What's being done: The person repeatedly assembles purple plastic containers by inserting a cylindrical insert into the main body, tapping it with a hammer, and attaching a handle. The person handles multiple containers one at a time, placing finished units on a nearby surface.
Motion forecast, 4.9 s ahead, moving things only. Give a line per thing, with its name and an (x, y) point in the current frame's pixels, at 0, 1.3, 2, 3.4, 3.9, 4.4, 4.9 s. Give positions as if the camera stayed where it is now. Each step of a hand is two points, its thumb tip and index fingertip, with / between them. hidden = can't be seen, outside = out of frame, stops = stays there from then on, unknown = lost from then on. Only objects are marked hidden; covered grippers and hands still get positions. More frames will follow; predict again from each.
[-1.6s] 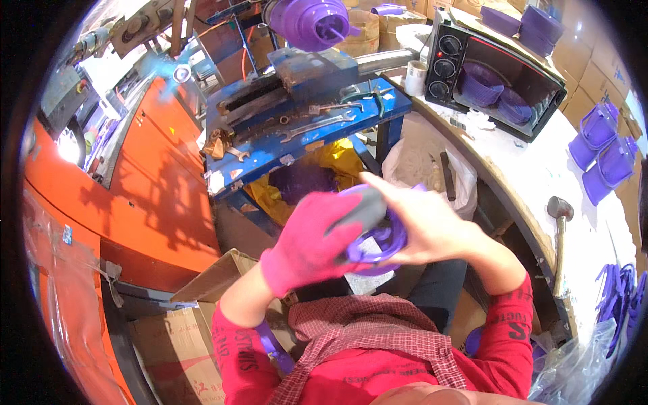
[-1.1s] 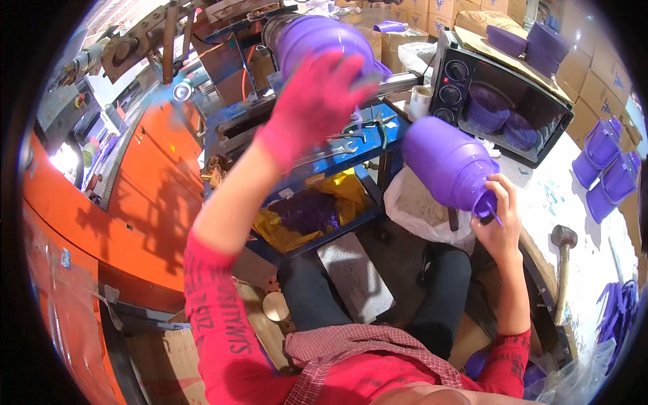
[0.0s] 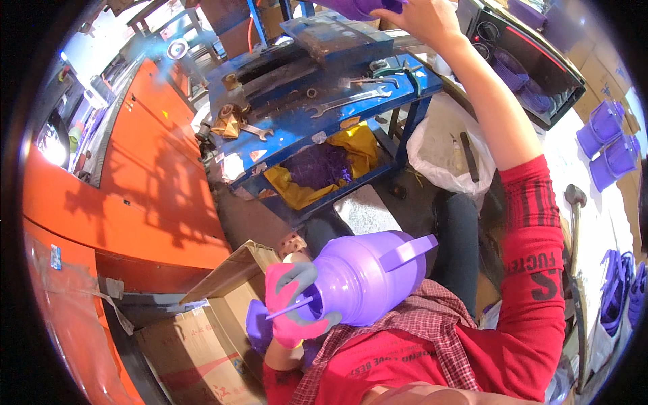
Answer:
purple jug body: (364, 275) (384, 223) (388, 223) (401, 227) (399, 215) (394, 220) (395, 220)
dark metal rod: (470, 157) (469, 148) (400, 192) (467, 155) stops
white sealing ring: hidden hidden hidden (464, 166) (443, 208) hidden hidden
left hand: (340, 316)/(314, 274) (388, 240)/(367, 221) (406, 238)/(381, 218) (403, 245)/(385, 211) (417, 238)/(399, 203) (420, 250)/(407, 217) (414, 249)/(403, 218)
right hand: (379, 11)/outside (474, 170)/(479, 156) (400, 187)/(408, 192) (458, 177)/(460, 177) (442, 228)/(436, 219) (421, 257)/(414, 244) (415, 254)/(412, 248)

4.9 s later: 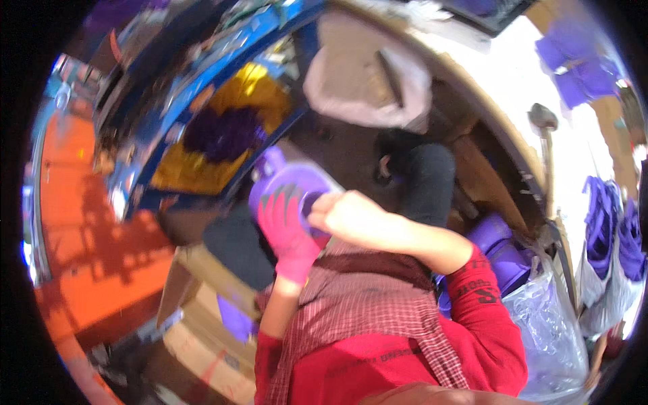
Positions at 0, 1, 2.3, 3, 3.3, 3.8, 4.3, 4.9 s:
purple jug body: (292, 192) (310, 191) (318, 198) (317, 194) stops
wooden-handled mallet: (547, 147) (547, 147) (547, 147) (547, 147) (547, 147) (550, 135) (452, 147) (324, 200)
white cylindrical block: hidden hidden hidden hidden hidden (232, 248) (315, 185) (302, 187)
translucent purple collar: hidden (417, 62) (317, 199) (317, 195) (313, 193) stops
left hand: (329, 218)/(300, 188) (309, 236)/(270, 200) (305, 226)/(293, 191) (299, 218)/(290, 188) (238, 249)/(221, 237) (245, 249)/(218, 236) (317, 212)/(327, 162) (316, 217)/(293, 164)
right hand: (327, 227)/(323, 221) (445, 83)/(444, 68) (332, 221)/(341, 182) (331, 218)/(341, 178) (397, 88)/(397, 78) (549, 120)/(547, 120) (452, 144)/(455, 152) (325, 209)/(327, 188)

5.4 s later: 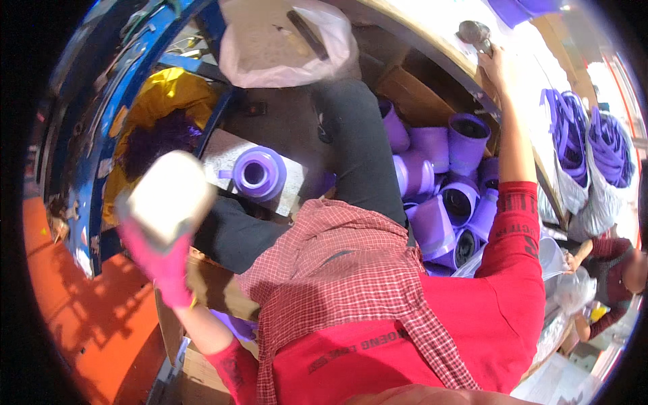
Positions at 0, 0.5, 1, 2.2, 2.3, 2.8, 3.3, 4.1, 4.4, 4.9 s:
purple jug body: (259, 173) (259, 173) (261, 171) (264, 153) (265, 147) (252, 181) (213, 160) (256, 194) (286, 186) (331, 235)
white cylindrical block: (170, 197) (206, 259) hidden (208, 269) stops
translucent purple collar: (257, 174) (257, 174) (262, 171) (204, 202) (198, 191) (189, 216) (150, 207) (224, 210) (261, 191) (328, 247)
purple cylindrical base: hidden hidden (422, 122) (389, 79) (380, 82) (376, 130) (352, 103) (326, 182) (350, 171) (357, 173)
purple arched handle: hidden hidden hidden hidden hidden hidden hidden (553, 101) (545, 94) (515, 48)
left hand: (185, 222)/(133, 200) (220, 259)/(200, 249) (256, 193)/(255, 159) (186, 213)/(182, 190) (178, 208)/(173, 180) (168, 199)/(171, 179) (129, 224)/(126, 185) (207, 230)/(140, 176) (245, 207)/(197, 161) (284, 268)/(281, 226)
right hand: (480, 52)/(487, 39) (396, 127)/(393, 117) (462, 128)/(463, 119) (440, 108)/(441, 108) (432, 104)/(434, 105) (481, 101)/(439, 52) (412, 114)/(403, 118) (544, 102)/(554, 102) (540, 103)/(542, 106) (508, 52)/(516, 44)

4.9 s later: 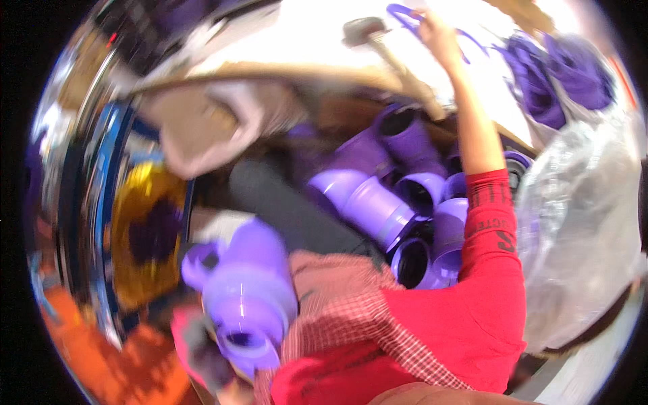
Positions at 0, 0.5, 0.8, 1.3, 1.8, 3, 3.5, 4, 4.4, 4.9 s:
purple jug body: (248, 299) (257, 303) (251, 304) (261, 297) (255, 307) (290, 269) (284, 222) outside outside outside
translucent purple collar: (246, 309) (262, 314) (255, 313) (267, 313) (256, 320) (295, 286) (294, 228) (407, 23) outside outside
purple cylindrical base: (257, 243) (238, 251) (234, 248) (235, 243) (228, 246) hidden (254, 225) (430, 14) (417, 13) outside
purple arched handle: (417, 20) (320, 4) (318, 3) (183, 221) (184, 224) (183, 249) (219, 259) hidden hidden hidden
left hand: (213, 329)/(204, 301) (221, 330)/(214, 308) (180, 302)/(177, 279) (197, 291)/(200, 273) (198, 315)/(196, 288) (231, 300)/(220, 281) (242, 316)/(217, 321) (275, 340)/(270, 343) (244, 328)/(239, 328) (160, 302)/(134, 286)
right hand: (411, 29)/(416, 15) (294, 51)/(307, 40) (305, 25)/(306, 17) (243, 237)/(233, 222) (228, 240)/(226, 250) (251, 218)/(245, 208) (221, 233)/(198, 233) outside outside (217, 225)/(178, 189)

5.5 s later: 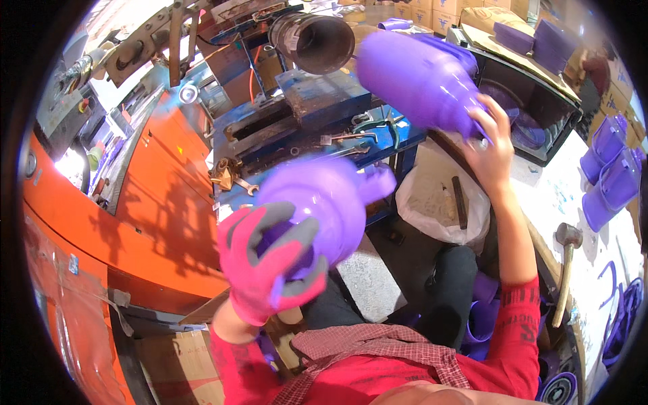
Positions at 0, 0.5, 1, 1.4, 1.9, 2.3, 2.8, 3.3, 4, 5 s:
purple jug body: (314, 211) (341, 290) (348, 301) (355, 278) (370, 283) (367, 278) (370, 275) (370, 275) (369, 278) (359, 244)
purple jug body: (420, 81) (322, 56) hidden hidden hidden hidden hidden hidden hidden hidden
dark metal rod: (460, 202) (460, 202) (460, 201) (459, 199) (459, 197) (460, 196) (394, 269) (396, 256) (379, 267) (457, 224)
left hand: (316, 251)/(319, 219) (334, 310)/(333, 281) (332, 321)/(327, 294) (351, 290)/(339, 265) (373, 286)/(359, 264) (372, 292)/(353, 272) (387, 287)/(361, 265) (389, 287)/(361, 265) (382, 288)/(364, 268) (380, 265)/(376, 246)
right hand: (462, 133)/(469, 108) (344, 75)/(374, 39) (324, 60)/(359, 30) (434, 179)/(442, 164) (457, 224)/(459, 219) (458, 210)/(465, 197) (392, 263)/(399, 261) (369, 252)/(377, 253) (371, 260)/(378, 263) (447, 209)/(452, 212)

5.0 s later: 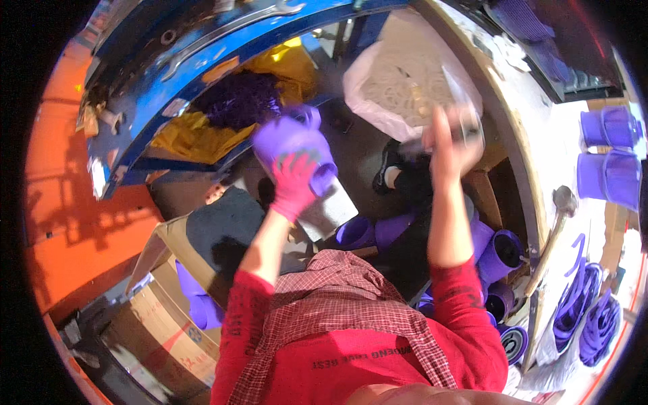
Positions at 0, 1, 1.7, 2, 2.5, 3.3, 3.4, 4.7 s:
purple jug body: (292, 148) (319, 208) (316, 204) (314, 194) (316, 200) (317, 202) (318, 203) (315, 194)
dark metal rod: (441, 140) (432, 91) stops
wooden-handled mallet: (556, 226) (556, 226) (556, 226) (556, 226) (556, 226) (556, 226) (556, 226) (566, 209)
translucent purple collar: hidden hidden hidden hidden (564, 57) (317, 209) (317, 210) (314, 194)
left hand: (322, 174)/(316, 150) (340, 224)/(310, 186) (348, 234)/(333, 204) (326, 206)/(289, 181) (299, 237)/(274, 205) (306, 236)/(290, 192) unknown
right hand: (431, 117)/(437, 122) (366, 234)/(352, 203) (345, 244)/(340, 237) (455, 110)/(449, 94) (553, 67)/(563, 68) (334, 229)/(345, 192) (333, 228)/(344, 191) (559, 208)/(567, 209)

